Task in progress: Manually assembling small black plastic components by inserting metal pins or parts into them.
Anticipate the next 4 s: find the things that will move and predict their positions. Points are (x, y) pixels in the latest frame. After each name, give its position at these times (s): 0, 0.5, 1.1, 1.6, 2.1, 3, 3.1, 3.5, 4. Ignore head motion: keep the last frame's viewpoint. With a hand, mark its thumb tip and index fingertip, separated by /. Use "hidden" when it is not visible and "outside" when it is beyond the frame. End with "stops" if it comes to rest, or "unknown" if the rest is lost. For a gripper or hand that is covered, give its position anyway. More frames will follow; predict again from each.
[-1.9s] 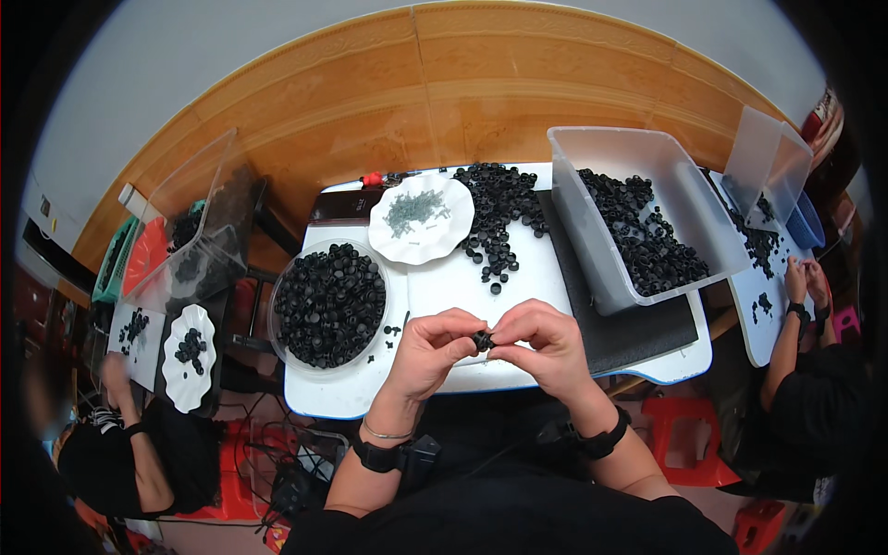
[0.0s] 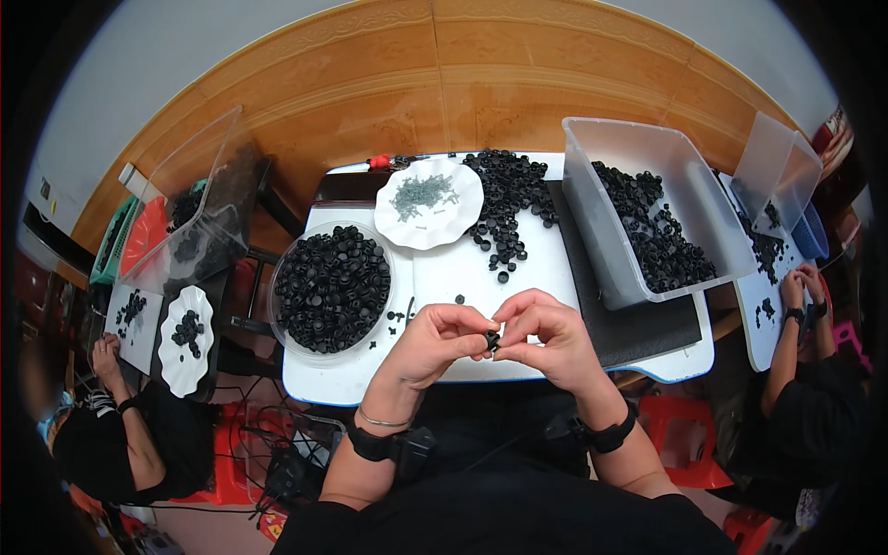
black plastic cap: (491, 340) (492, 358) (486, 364) (481, 361) (480, 349) (498, 334) (497, 334) (490, 344) (404, 288)
left hand: (484, 340)/(492, 325) (482, 354)/(475, 315) (474, 369)/(475, 316) (469, 368)/(480, 308) (473, 355)/(479, 305) (494, 350)/(493, 326) (493, 350)/(494, 325) (485, 358)/(494, 331) (403, 302)/(404, 282)
right hand: (499, 352)/(504, 341) (496, 368)/(492, 344) (488, 377)/(477, 316) (485, 373)/(474, 332) (483, 362)/(475, 327) (513, 327)/(480, 311) (511, 328)/(480, 313) (501, 341)/(485, 312) (480, 322)/(469, 299)

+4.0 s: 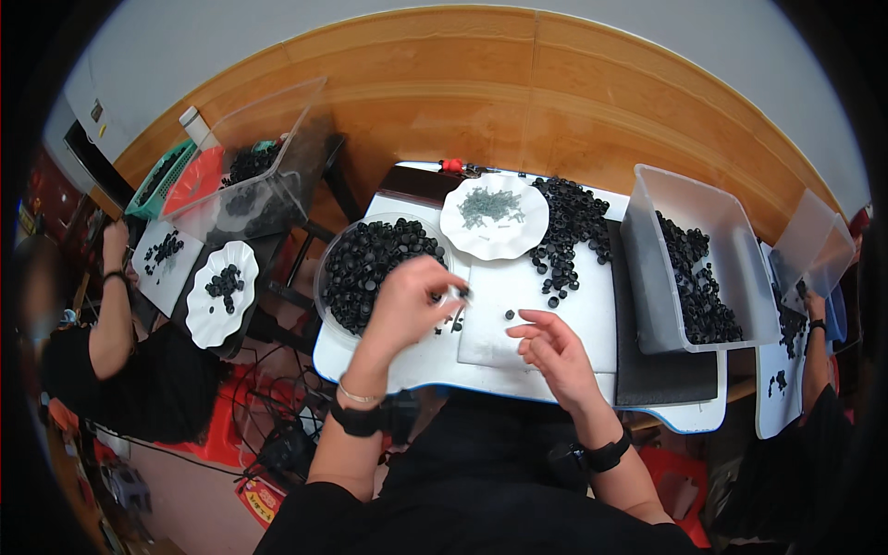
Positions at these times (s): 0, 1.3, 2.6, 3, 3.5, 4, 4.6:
black plastic cap: (552, 301) (552, 301) (552, 301) (552, 301) (552, 301) (549, 306) (528, 324)
small black plastic insert: (509, 314) (509, 314) (538, 334) (540, 330) (572, 325) (576, 320) (547, 333)
left hand: (459, 305)/(465, 286) (483, 239)/(490, 231) (524, 333)/(524, 324) (526, 332)/(532, 325) (542, 311)/(554, 288) (548, 314)/(553, 303) (517, 320)/(514, 319)
right hand: (528, 340)/(521, 316) (512, 325)/(512, 310) (539, 344)/(546, 328) (540, 340)/(547, 327) (570, 332)/(574, 325) (573, 328)/(579, 320) (545, 341)/(553, 329)

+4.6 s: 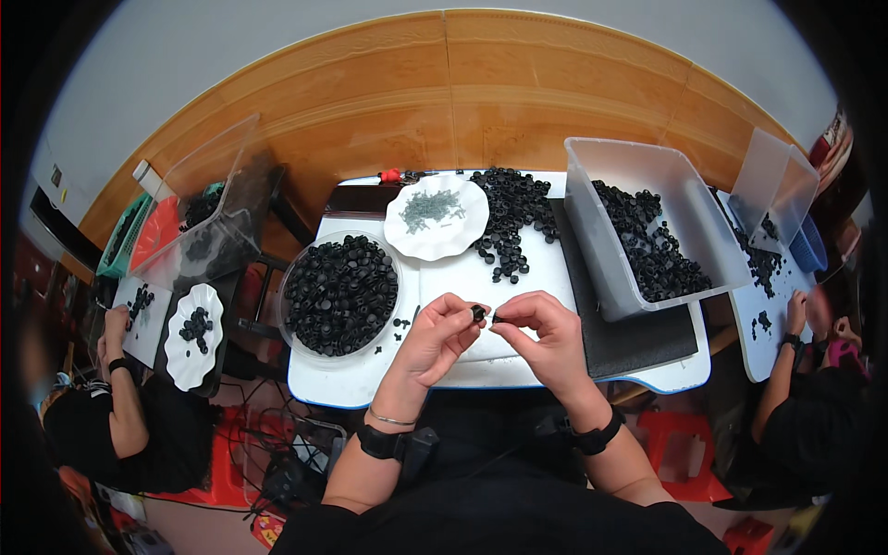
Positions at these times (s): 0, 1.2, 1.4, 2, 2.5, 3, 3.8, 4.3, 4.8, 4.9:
black plastic cap: (477, 314) (483, 331) (483, 335) (479, 344) (477, 340) (463, 345) (495, 329) (482, 363) (468, 373) (467, 373)
small black plastic insert: (497, 319) (485, 330) (484, 334) hidden hidden hidden hidden hidden hidden hidden
left hand: (467, 312)/(464, 311) (471, 330)/(471, 318) (473, 332)/(470, 316) (469, 342)/(466, 322) (466, 340)/(465, 318) (454, 340)/(461, 313) (461, 342)/(459, 328) (465, 373)/(470, 344) (471, 387)/(476, 360) (468, 383)/(475, 361)
right hand: (497, 327)/(502, 314) (485, 341)/(490, 316) (483, 354)/(479, 319) (477, 362)/(482, 337) (471, 354)/(478, 333) (463, 363)/(459, 332) (509, 318)/(479, 332) (494, 350)/(474, 359) (480, 363)/(459, 362) (478, 360)/(458, 359)

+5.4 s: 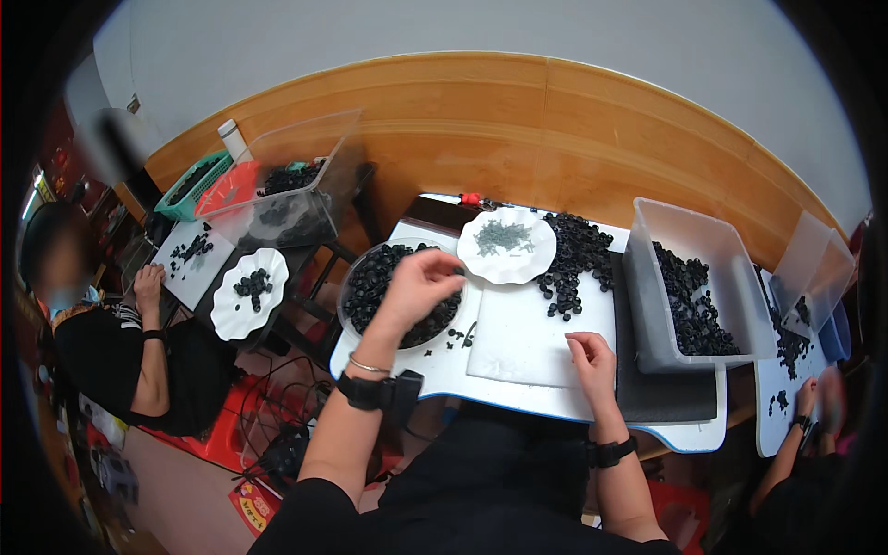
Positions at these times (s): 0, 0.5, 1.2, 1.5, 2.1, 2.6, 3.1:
black plastic cap: (461, 271) (404, 245) hidden hidden hidden hidden hidden
tiny metal pin: hidden hidden hidden hidden (535, 310) (542, 328) (544, 324)
left hand: (462, 285)/(461, 271) (403, 250)/(400, 240) (487, 253)/(491, 248) (510, 255)/(513, 253) (533, 316)/(535, 311) (542, 331)/(540, 328) (543, 327)/(542, 321)

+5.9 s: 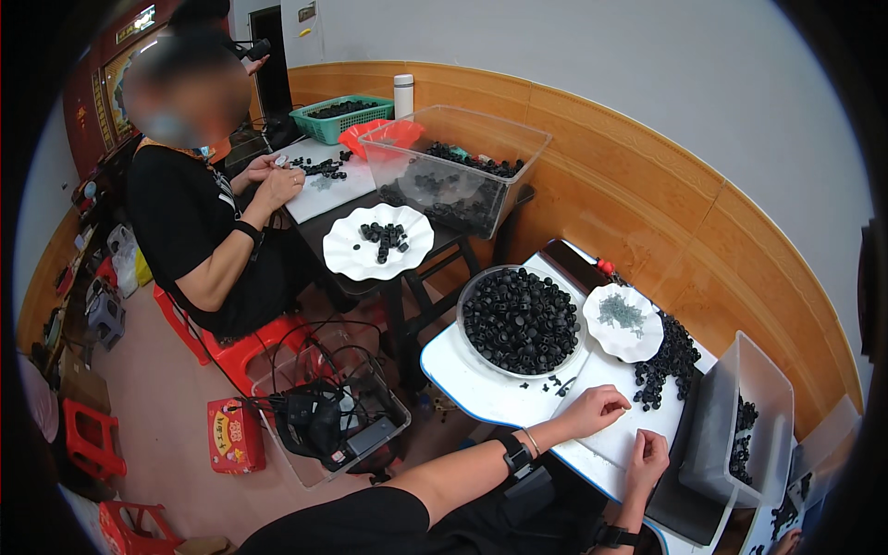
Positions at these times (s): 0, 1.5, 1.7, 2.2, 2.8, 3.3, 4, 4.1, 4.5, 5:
small black plastic piece: hidden hidden hidden hidden hidden (645, 393) (641, 394) (641, 395) (638, 415) (634, 422)
right hand: (642, 435)/(642, 434) (642, 436)/(642, 435) (642, 436)/(642, 435) (642, 436)/(642, 435) (636, 439)/(638, 437) (636, 397)/(642, 380) (637, 396)/(637, 388) (636, 397)/(638, 388) (633, 422)/(635, 409) (636, 427)/(638, 417)

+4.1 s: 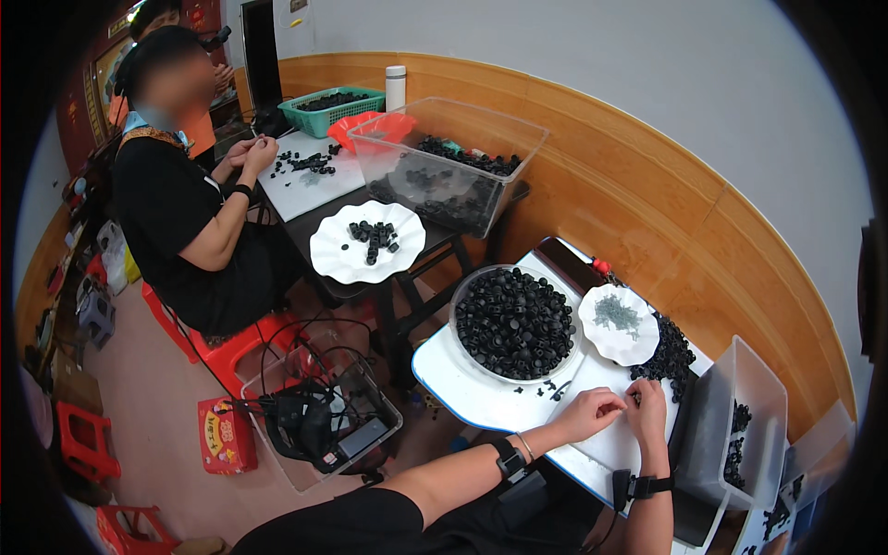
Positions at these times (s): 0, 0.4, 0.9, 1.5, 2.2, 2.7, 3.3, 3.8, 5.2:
small black plastic piece: (635, 398) (632, 419) (628, 426) (628, 426) (614, 428) (617, 431) (616, 425) (612, 410) (626, 418)
right hand: (630, 400)/(632, 391) (627, 425)/(629, 413) (630, 431)/(632, 420) (627, 434)/(630, 425) (613, 433)/(620, 425) (615, 437)/(629, 421) (613, 429)/(618, 423) (609, 416)/(617, 405) (631, 376)/(629, 378)

